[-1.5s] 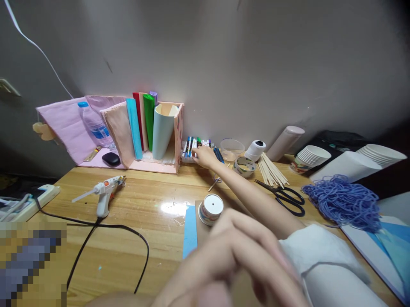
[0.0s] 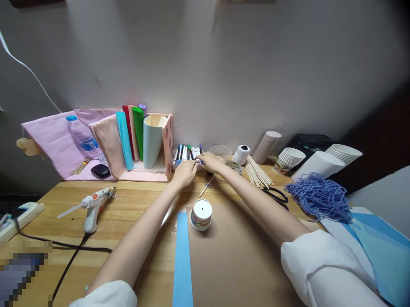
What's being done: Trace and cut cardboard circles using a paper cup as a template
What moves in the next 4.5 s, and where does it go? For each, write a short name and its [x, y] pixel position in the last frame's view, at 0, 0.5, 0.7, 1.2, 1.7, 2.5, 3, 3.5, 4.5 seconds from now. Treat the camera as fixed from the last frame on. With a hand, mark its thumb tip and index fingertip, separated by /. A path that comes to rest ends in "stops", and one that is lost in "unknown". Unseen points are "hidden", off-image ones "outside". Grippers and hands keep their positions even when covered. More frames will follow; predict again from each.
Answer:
white marker with red tip: hidden hidden hidden [193, 153] [194, 153] [196, 155] [230, 194] [306, 210] [231, 199]
small white marker cap: hidden hidden hidden hidden hidden hidden [200, 198] [185, 199] [161, 201]
left hand: [197, 164]/[200, 163] [194, 166]/[197, 162] [193, 168]/[195, 159] [190, 169]/[191, 161] [188, 170]/[191, 163] [185, 168]/[185, 159] [210, 209]/[201, 207] [211, 257]/[194, 279] [210, 218]/[213, 200]
right hand: [199, 165]/[196, 161] [195, 163]/[195, 162] [195, 164]/[194, 163] [194, 159]/[196, 155] [193, 159]/[195, 156] [200, 155]/[199, 153] [237, 190]/[238, 190] [294, 207]/[296, 220] [224, 198]/[223, 198]

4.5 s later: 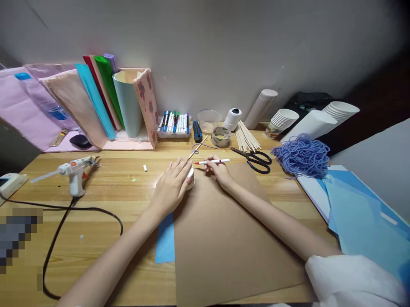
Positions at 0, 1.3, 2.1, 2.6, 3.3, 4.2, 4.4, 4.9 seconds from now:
white marker with red tip: [213, 161] [212, 169] [214, 190] [212, 197] [205, 208] [190, 210] [195, 212] [210, 202]
right hand: [206, 161]/[205, 161] [205, 169]/[205, 171] [206, 188]/[209, 189] [206, 195]/[207, 196] [201, 205]/[200, 206] [186, 205]/[186, 209] [191, 207]/[192, 212] [205, 200]/[206, 202]

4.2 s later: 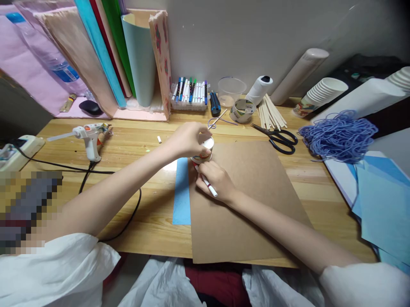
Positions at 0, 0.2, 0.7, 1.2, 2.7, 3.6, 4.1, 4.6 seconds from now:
upside-down printed paper cup: [204, 149] [203, 151] [204, 150] [206, 149] [196, 150] [202, 146] [202, 144] [203, 143]
white marker with red tip: [206, 182] [212, 184] [228, 176] [248, 146] [178, 142] [210, 125] [225, 131] [232, 140]
left hand: [208, 152]/[211, 138] [207, 152]/[211, 138] [208, 152]/[211, 138] [208, 149]/[210, 143] [211, 154]/[210, 143] [211, 154]/[213, 146] [204, 158]/[217, 137] [205, 156]/[217, 139]
right hand: [202, 177]/[203, 181] [207, 179]/[208, 183] [222, 173]/[224, 175] [238, 142]/[232, 138] [172, 149]/[181, 145] [201, 121]/[210, 129] [217, 127]/[223, 135] [224, 136]/[230, 143]

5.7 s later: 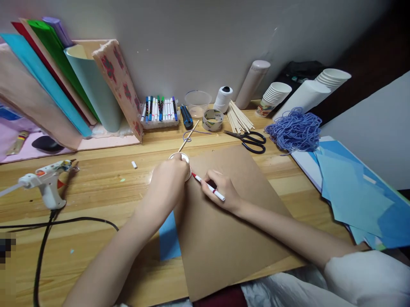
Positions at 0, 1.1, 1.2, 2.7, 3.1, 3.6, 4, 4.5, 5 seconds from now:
upside-down printed paper cup: [184, 166] [180, 168] [178, 169] [193, 165] [195, 163] [198, 162] [199, 163] [199, 162] [191, 158]
white marker with red tip: [209, 188] [223, 170] [224, 169] [227, 156] [226, 157] [223, 154] [221, 155] [222, 155] [205, 137]
left hand: [175, 170]/[181, 174] [178, 166]/[178, 148] [180, 170]/[176, 146] [198, 168]/[199, 150] [200, 167]/[201, 147] [199, 166]/[200, 148] [194, 166]/[202, 147] [190, 165]/[202, 147] [196, 168]/[199, 155]
right hand: [203, 182]/[207, 188] [217, 163]/[217, 163] [218, 162]/[218, 162] [224, 149]/[223, 150] [220, 151]/[215, 150] [214, 155]/[211, 156] [213, 155]/[207, 156] [214, 153]/[210, 154] [198, 137]/[199, 143]

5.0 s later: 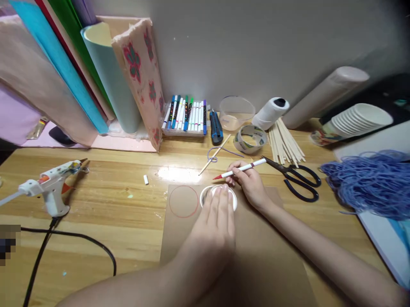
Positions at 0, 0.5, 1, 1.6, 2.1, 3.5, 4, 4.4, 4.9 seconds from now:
upside-down printed paper cup: [218, 199] [217, 199] [217, 200] [217, 196] [222, 196] [230, 213] [230, 215] [225, 207] [206, 211]
white marker with red tip: [240, 169] [234, 169] [233, 170] [242, 178] [257, 213] [240, 263] [234, 261] [311, 291] [182, 197]
left hand: [225, 221]/[230, 196] [232, 223]/[234, 201] [232, 228]/[234, 203] [224, 225]/[231, 198] [225, 223]/[232, 197] [221, 222]/[225, 212] [222, 222]/[223, 216] [223, 224]/[224, 223] [233, 228]/[232, 238]
right hand: [232, 167]/[230, 172] [224, 169]/[223, 175] [223, 171]/[223, 176] [230, 179]/[229, 183] [244, 207]/[243, 209] [232, 250]/[236, 263] [224, 248]/[226, 256] [285, 254]/[285, 262] [174, 219]/[186, 214]

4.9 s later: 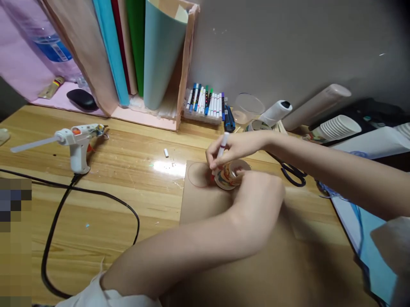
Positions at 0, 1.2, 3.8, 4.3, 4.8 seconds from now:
upside-down printed paper cup: [229, 175] [232, 172] hidden hidden [242, 167]
white marker with red tip: [220, 153] [212, 158] [257, 155] [266, 161] [267, 184]
right hand: [214, 169]/[220, 170] [204, 168]/[215, 169] [245, 152]/[247, 160] [255, 156]/[254, 166] [257, 177]/[254, 182]

